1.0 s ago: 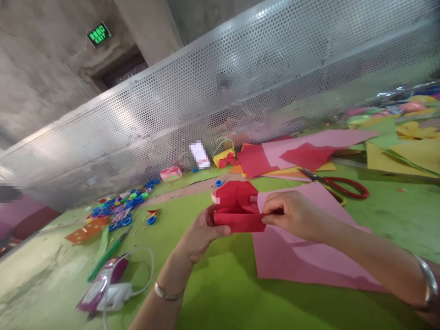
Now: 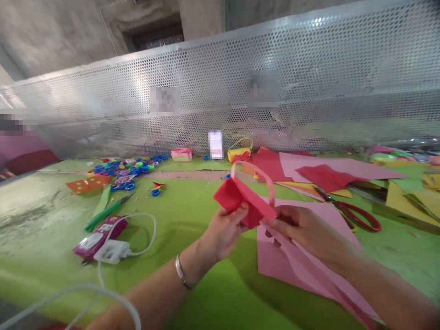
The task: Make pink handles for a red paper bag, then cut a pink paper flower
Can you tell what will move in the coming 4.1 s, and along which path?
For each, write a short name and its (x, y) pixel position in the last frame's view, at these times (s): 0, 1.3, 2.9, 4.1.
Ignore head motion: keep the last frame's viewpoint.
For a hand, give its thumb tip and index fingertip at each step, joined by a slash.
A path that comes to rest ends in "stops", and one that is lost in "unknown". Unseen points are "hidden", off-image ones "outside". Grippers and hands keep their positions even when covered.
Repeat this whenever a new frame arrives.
red paper bag with pink handle: (244, 202) (277, 239) (301, 253) (274, 230)
pink paper strip: (302, 261) (281, 218) (291, 209) (266, 218)
left hand: (249, 203)/(252, 204) (255, 265)/(270, 257) (276, 250)/(273, 257) (265, 225)/(266, 218)
right hand: (269, 220)/(264, 221) (275, 229)/(269, 229) (286, 210)/(287, 213) (277, 219)/(275, 224)

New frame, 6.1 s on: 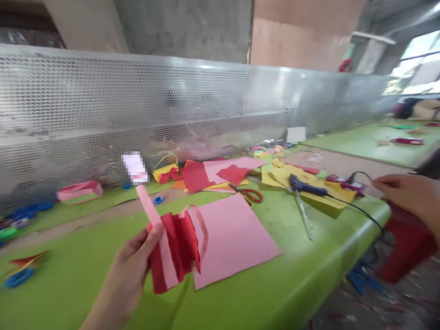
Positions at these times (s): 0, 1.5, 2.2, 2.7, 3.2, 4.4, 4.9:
red paper bag with pink handle: (175, 249) (188, 277) (193, 290) (193, 288) (192, 289) (176, 287) (180, 300)
pink paper strip: (158, 234) (175, 250) (183, 260) (183, 259) (184, 260) (171, 278) (195, 262)
scissors with red and yellow handles: (245, 193) hidden (219, 250) (218, 251) (219, 252) (236, 204) (237, 209)
left hand: (163, 232)/(167, 232) (181, 238)/(182, 251) (189, 246)/(189, 258) (190, 246)/(190, 258) (190, 247)/(192, 258) (189, 242)/(185, 251) (191, 274)/(193, 278)

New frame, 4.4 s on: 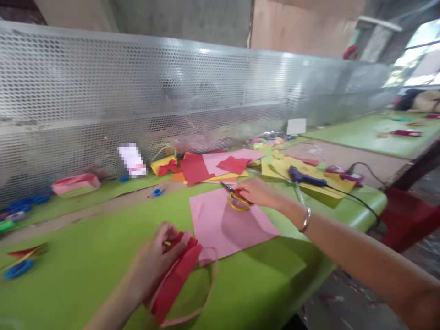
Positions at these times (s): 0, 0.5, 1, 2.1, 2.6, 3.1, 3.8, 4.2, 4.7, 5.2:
red paper bag with pink handle: (177, 277) (182, 289) (192, 281) (192, 281) (192, 281) (192, 281) (198, 293) (204, 285) (197, 288) (197, 265)
pink paper strip: (172, 268) (196, 252) (186, 238) (179, 243) (181, 237) (176, 242) (179, 280) (188, 268) (185, 273) (179, 244)
blue hot glue gun: (304, 178) (303, 174) (252, 199) (219, 234) (241, 212) (313, 180) hidden hidden hidden hidden
left hand: (189, 233)/(185, 242) (193, 263)/(194, 267) (187, 239)/(191, 240) (187, 232)/(191, 231) (183, 231)/(185, 231) (183, 235)/(178, 241) (186, 258)/(188, 247) (176, 296)/(186, 265) (179, 301)/(172, 289) (181, 260)/(183, 257)
right hand: (239, 189)/(239, 188) (304, 175)/(304, 171) (233, 220)/(239, 218) (215, 246)/(227, 246) (241, 220)/(245, 223) (305, 153)/(303, 164) (196, 239)/(204, 250) (199, 236)/(207, 250) (200, 252)/(197, 264) (197, 231)/(189, 240)

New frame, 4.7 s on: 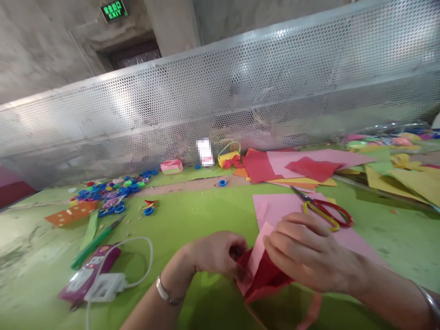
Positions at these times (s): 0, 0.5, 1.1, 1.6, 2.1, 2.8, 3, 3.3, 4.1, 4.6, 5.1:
red paper bag with pink handle: (265, 277) (267, 256) (260, 219) (256, 227) (259, 226) (256, 226) (256, 226) (260, 225) (257, 219) stops
pink paper strip: (255, 258) (250, 229) (252, 213) (255, 222) (256, 226) (259, 225) (259, 226) (263, 224) hidden hidden hidden
left hand: (246, 278)/(240, 264) (250, 244)/(249, 242) (253, 219)/(245, 220) (270, 246)/(265, 240) (284, 247)/(280, 233) (272, 241)/(269, 248) (272, 238)/(271, 246) (246, 226)/(242, 225) (242, 220)/(246, 230) (244, 222)/(251, 225) (249, 230)/(253, 235)
right hand: (277, 245)/(269, 256) (275, 224)/(262, 229) (269, 210)/(272, 221) (267, 220)/(259, 209) (263, 227)/(254, 219) (262, 225)/(255, 222) (261, 226)/(259, 227) (263, 227)/(256, 230) (256, 223)/(257, 231) (253, 226)/(256, 232) (265, 229)/(257, 233)

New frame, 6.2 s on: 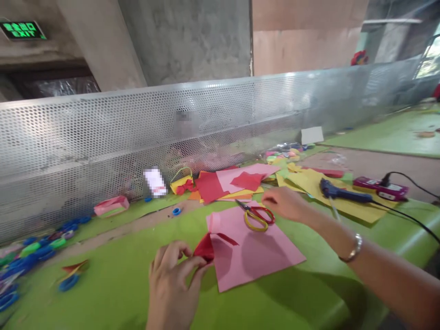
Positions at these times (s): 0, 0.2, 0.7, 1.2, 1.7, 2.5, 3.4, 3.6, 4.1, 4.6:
red paper bag with pink handle: (208, 247) (209, 248) (205, 247) (210, 247) (213, 251) (212, 251) (216, 240) (216, 236) (209, 258) (211, 257)
pink paper strip: hidden hidden hidden hidden (219, 285) hidden (212, 229) (213, 226) (203, 246) (219, 246)
scissors with red and yellow handles: (254, 214) (253, 218) (276, 235) (279, 240) stops
left hand: (204, 264)/(203, 262) (206, 267)/(206, 265) (207, 266)/(204, 267) (206, 267)/(208, 267) (211, 270)/(215, 277) (219, 271)/(220, 277) (215, 269)/(216, 285) (215, 270)/(220, 278) (192, 243)/(212, 243) (196, 248)/(212, 246)
right hand: (267, 201)/(268, 207) (254, 222)/(259, 225) (290, 237)/(283, 237) (261, 270)/(258, 280) (213, 277)/(218, 286) (219, 265)/(230, 277) (224, 268)/(229, 283) (226, 262)/(232, 281) (226, 285)/(238, 302) (217, 288)/(226, 313)

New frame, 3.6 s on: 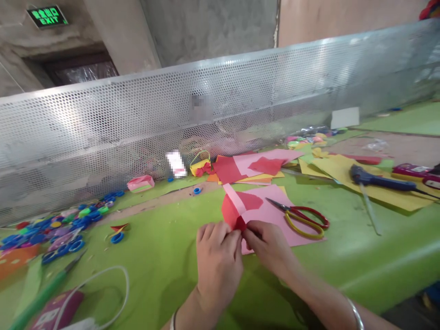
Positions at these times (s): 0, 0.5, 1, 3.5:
red paper bag with pink handle: (238, 209) (232, 226) stops
pink paper strip: (234, 200) (226, 216) (239, 218) (220, 235)
left hand: (238, 235)/(242, 242) (215, 213)/(233, 215) (218, 218)/(232, 219) (226, 227)/(237, 237)
right hand: (247, 231)/(252, 246) (249, 248)/(260, 260) (239, 250)/(248, 269) (239, 214)/(237, 213)

